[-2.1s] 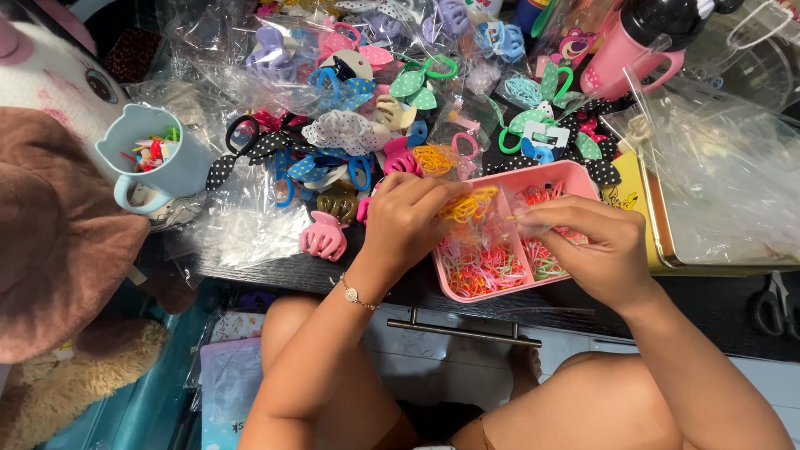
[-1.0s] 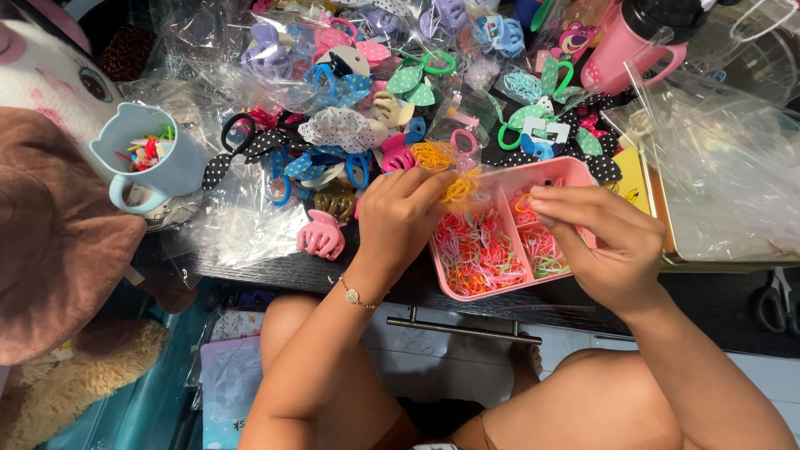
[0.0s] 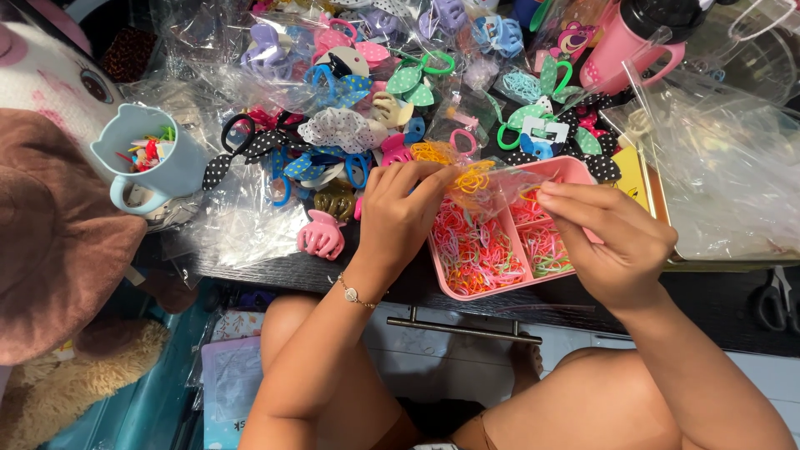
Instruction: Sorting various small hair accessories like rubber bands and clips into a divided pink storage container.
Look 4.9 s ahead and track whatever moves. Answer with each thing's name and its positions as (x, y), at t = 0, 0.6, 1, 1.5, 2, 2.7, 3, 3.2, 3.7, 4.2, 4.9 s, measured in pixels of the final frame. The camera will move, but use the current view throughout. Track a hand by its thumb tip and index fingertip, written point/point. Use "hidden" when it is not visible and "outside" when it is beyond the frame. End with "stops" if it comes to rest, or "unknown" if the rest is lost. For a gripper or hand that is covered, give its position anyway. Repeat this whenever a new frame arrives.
small clear bag of yellow rubber bands: (478, 185) (482, 191) (488, 188) (499, 204) (482, 183) stops
left hand: (442, 177)/(458, 168) (458, 185)/(464, 182) (457, 188)/(466, 179) (475, 212)/(482, 198) (472, 194)/(462, 189) (471, 191)/(452, 198) (473, 192)/(459, 193) (470, 195)/(450, 200) (467, 192)/(456, 191) (469, 193)/(454, 193) (470, 197)/(458, 188)
right hand: (550, 202)/(544, 200) (539, 198)/(517, 190) (538, 190)/(528, 196) (532, 222)/(517, 223) (530, 254)/(549, 229) (585, 222)/(584, 218) (573, 234)/(566, 221) (557, 263)/(545, 258) (573, 234)/(567, 225) (548, 248)/(547, 258) (571, 230)/(568, 225)

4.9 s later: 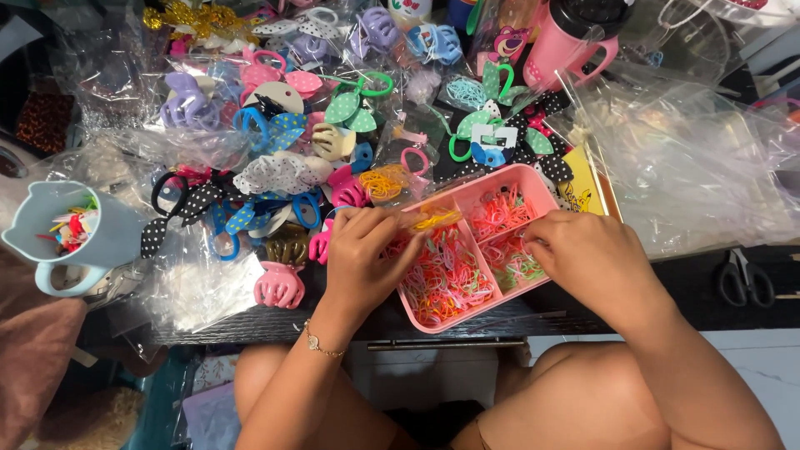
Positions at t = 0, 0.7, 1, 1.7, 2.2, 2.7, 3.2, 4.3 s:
right hand: (534, 245)/(530, 238) (521, 255)/(506, 255) (514, 258)/(515, 257) (529, 244)/(512, 242) (544, 238)/(522, 229) (536, 257)/(538, 273) (531, 256)/(509, 258) (512, 256)/(518, 249)

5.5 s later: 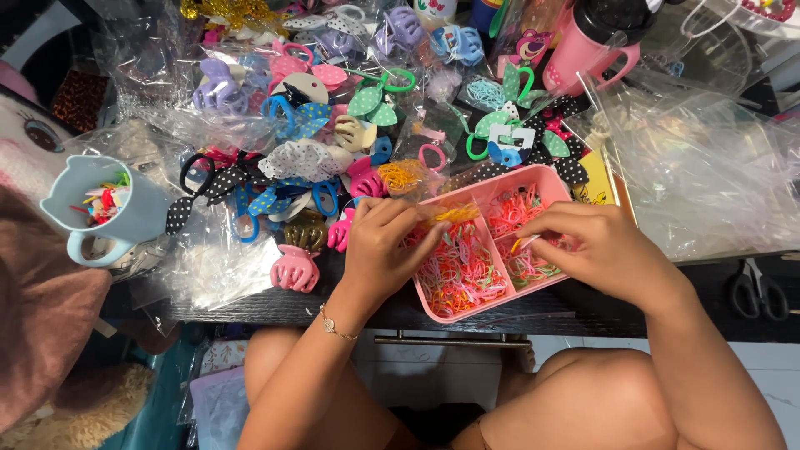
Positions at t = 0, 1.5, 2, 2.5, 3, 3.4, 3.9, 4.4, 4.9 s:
right hand: (532, 242)/(522, 238) (532, 271)/(508, 276) (547, 258)/(526, 260) (554, 259)/(544, 264) (560, 254)/(543, 254) (553, 256)/(548, 260) (532, 258)/(531, 263) (534, 267)/(541, 268) (532, 282)/(529, 278)

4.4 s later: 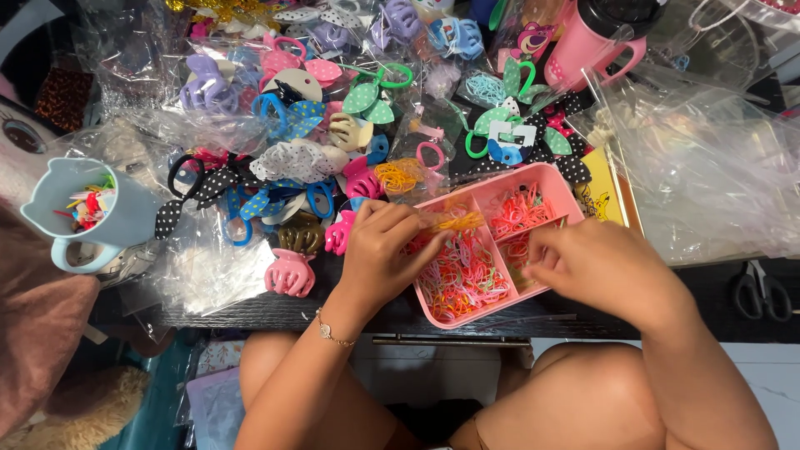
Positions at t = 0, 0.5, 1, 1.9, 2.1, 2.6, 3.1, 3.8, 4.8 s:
yellow rubber band: hidden hidden hidden hidden (529, 262) (532, 264) (500, 221) hidden hidden
left hand: (448, 232)/(423, 239) (452, 234)/(431, 240) (457, 238)/(437, 238) (456, 239)/(436, 240) (456, 239)/(435, 242) (456, 240)/(429, 246) (456, 238)/(448, 232) (453, 235)/(428, 241) (452, 235)/(428, 241)
right hand: (535, 270)/(542, 270) (532, 284)/(529, 280) (536, 268)/(522, 263) (539, 270)/(535, 270) (532, 271)/(520, 260) (547, 267)/(544, 267) (512, 218)/(517, 212) (567, 251)/(563, 265) (532, 267)/(541, 267)

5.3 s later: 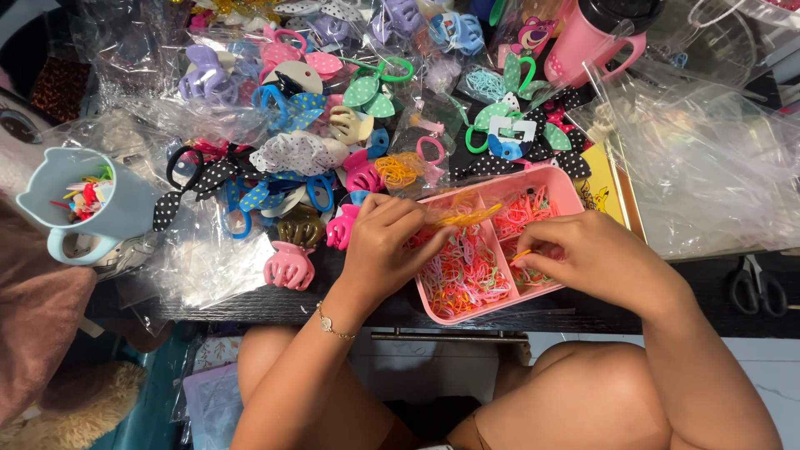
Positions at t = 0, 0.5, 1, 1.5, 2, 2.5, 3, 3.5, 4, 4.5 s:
left hand: (452, 228)/(433, 230) (453, 227)/(433, 229) (453, 227)/(433, 229) (454, 226)/(422, 235) (454, 225)/(432, 230) (455, 226)/(442, 223) (449, 222)/(444, 215) (447, 223)/(447, 214) (449, 227)/(451, 220) (453, 226)/(448, 210)
right hand: (523, 261)/(524, 261) (530, 261)/(519, 249) (545, 262)/(555, 270) (539, 263)/(527, 257) (520, 232)/(523, 226) (461, 234)/(478, 203) (480, 223)/(481, 199) (467, 236)/(475, 220) (475, 231)/(473, 232) (511, 194)/(506, 196)

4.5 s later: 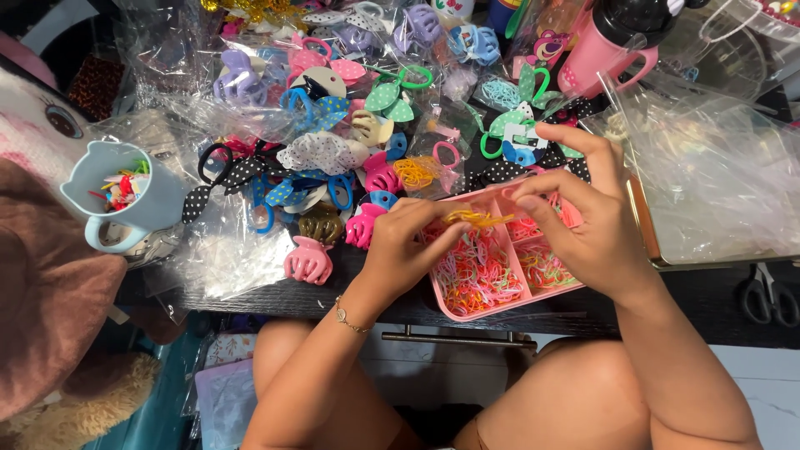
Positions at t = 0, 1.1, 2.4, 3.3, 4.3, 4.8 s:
small clear bag of yellow rubber bands: (475, 217) (443, 187) (449, 197) (427, 180) (456, 194) (415, 175)
left hand: (465, 228)/(461, 212) (433, 203)/(426, 185) (449, 212)/(442, 192) (426, 199)/(409, 179) (450, 210)/(437, 197) (413, 196)/(399, 185)
right hand: (524, 196)/(518, 199) (541, 255)/(543, 256) (482, 172)/(461, 170) (466, 267)/(473, 264) (513, 165)/(514, 164) (501, 263)/(494, 249)

